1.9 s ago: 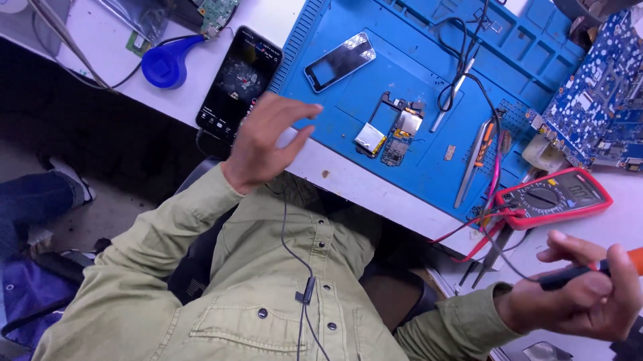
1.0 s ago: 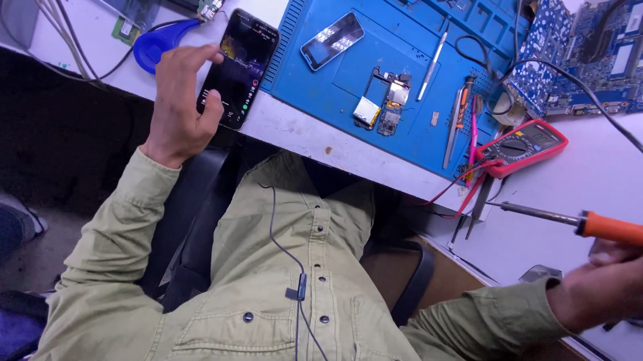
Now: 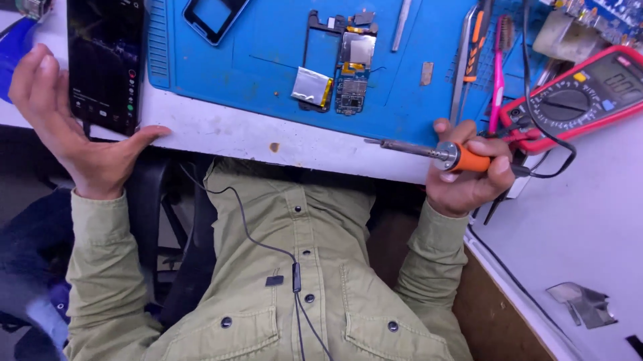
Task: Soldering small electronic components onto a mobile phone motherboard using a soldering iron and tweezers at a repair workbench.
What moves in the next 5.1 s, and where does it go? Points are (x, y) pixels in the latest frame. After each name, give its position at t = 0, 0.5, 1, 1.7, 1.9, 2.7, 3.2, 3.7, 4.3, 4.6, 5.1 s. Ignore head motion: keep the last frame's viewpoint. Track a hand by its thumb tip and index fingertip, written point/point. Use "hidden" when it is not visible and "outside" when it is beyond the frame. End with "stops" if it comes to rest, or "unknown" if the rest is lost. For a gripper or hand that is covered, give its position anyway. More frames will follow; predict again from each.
orange-handled soldering iron: (468, 159) (469, 146) (463, 146) (465, 151) (477, 150) (467, 154) (456, 161) (453, 162) (454, 163) (454, 161) (437, 150)
silver phone battery with yellow tape: (312, 87) (312, 87) (312, 87) (312, 87) (312, 87) (312, 87) (305, 73) (303, 65) (305, 63) (304, 64) (306, 57)
blue phone motherboard: (354, 73) (354, 73) (354, 73) (354, 73) (354, 73) (354, 73) (350, 64) (350, 59) stops
left hand: (171, 131)/(50, 62) (150, 128)/(113, 98) (271, 81)/(269, 81) (265, 75)/(271, 85) (268, 78)/(269, 89) (353, 101)/(346, 104) (354, 97)/(343, 93) (351, 87)/(342, 89) (353, 96)/(353, 86) (354, 98)/(352, 89) (354, 103)/(355, 92)
right hand: (501, 159)/(472, 152) (499, 151)/(481, 123) (485, 155)/(470, 134) (489, 159)/(472, 139) (501, 158)/(482, 137) (498, 161)/(474, 146) (489, 170)/(464, 162) (484, 169)/(461, 162) (484, 169)/(462, 158) (485, 166)/(464, 156) (458, 156)/(447, 151)

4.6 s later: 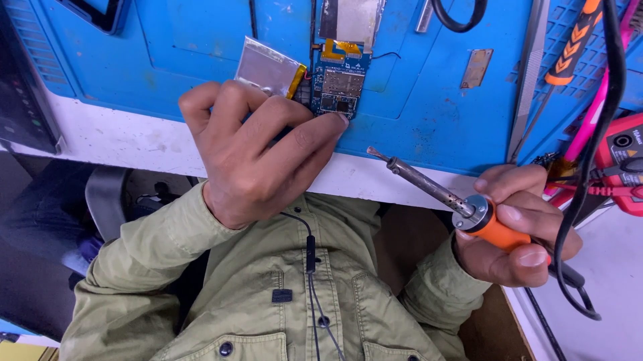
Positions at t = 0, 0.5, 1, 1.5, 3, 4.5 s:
orange-handled soldering iron: (491, 226) (468, 211) (459, 211) (452, 211) (445, 207) (446, 208)
right hand: (539, 251)/(509, 219) (498, 236)/(483, 211) (485, 234)/(477, 205) (473, 237)/(465, 210) (465, 245)/(466, 225) (467, 232)/(451, 222)

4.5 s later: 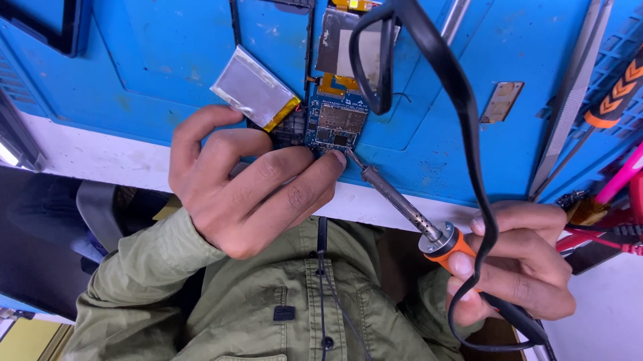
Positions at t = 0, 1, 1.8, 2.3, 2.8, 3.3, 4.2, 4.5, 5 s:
right hand: (472, 288)/(455, 266) (466, 290)/(464, 266) (471, 291)/(468, 272) (455, 291)/(456, 264) (475, 292)/(463, 269) (468, 288)/(463, 267) (447, 278)/(466, 272) (444, 291)/(453, 264) (465, 291)/(462, 269)

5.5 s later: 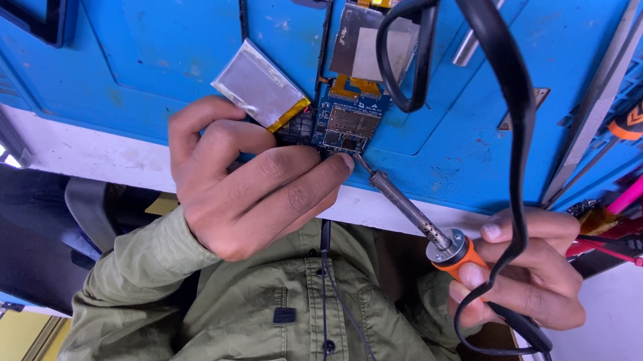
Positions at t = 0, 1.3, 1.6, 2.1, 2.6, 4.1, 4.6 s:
right hand: (475, 303)/(468, 275) (477, 301)/(467, 275) (478, 299)/(472, 281) (471, 291)/(474, 278) (481, 304)/(471, 277) (464, 292)/(466, 274) (482, 307)/(479, 279)

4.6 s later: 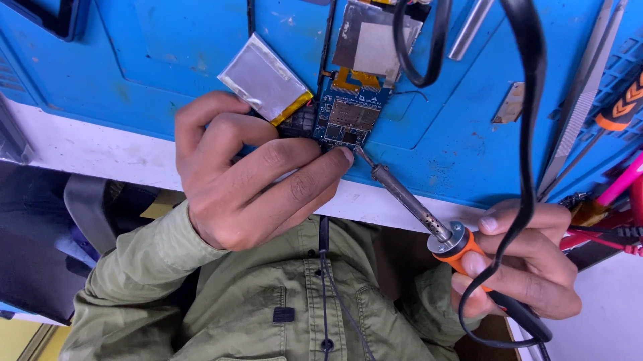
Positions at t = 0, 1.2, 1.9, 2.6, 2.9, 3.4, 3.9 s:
orange-handled soldering iron: (457, 250) (571, 328) (553, 349) (494, 331) (504, 338) stops
long metal tweezers: (583, 100) (583, 100) (583, 100) (583, 100) (583, 100) (568, 149) (563, 136)
left hand: (341, 167)/(347, 155) (333, 196)/(323, 190) unknown
right hand: (479, 293)/(476, 268) outside/(592, 330) (596, 359)/(546, 326) (543, 332)/(492, 306) (552, 346)/(501, 315) (556, 354)/(501, 320) (553, 349)/(502, 319)

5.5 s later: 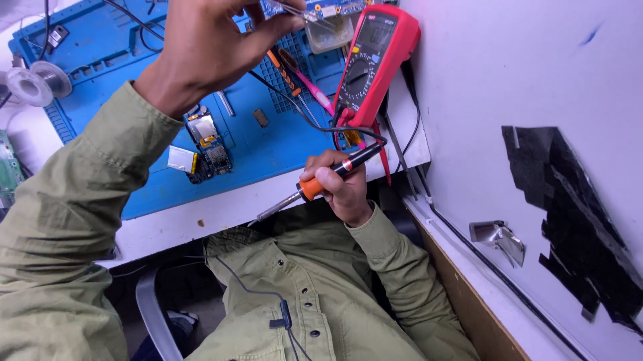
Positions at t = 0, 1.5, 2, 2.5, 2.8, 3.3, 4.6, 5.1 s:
orange-handled soldering iron: (311, 188) (312, 187) (311, 187) (319, 177) (313, 167) (298, 166) (278, 173) (278, 171)
long metal tweezers: (296, 12) outside outside (138, 112) (71, 166) (87, 162) (96, 160) (100, 160)
left hand: (298, 23)/(293, 7) (279, 7)/outside outside unknown
right hand: (319, 170)/(308, 183) (318, 169)/(307, 181) (319, 169)/(307, 181) (329, 167)/(319, 171) (319, 165)/(316, 159) (301, 165)/(305, 158) (275, 180)/(289, 174) (276, 178)/(288, 173)

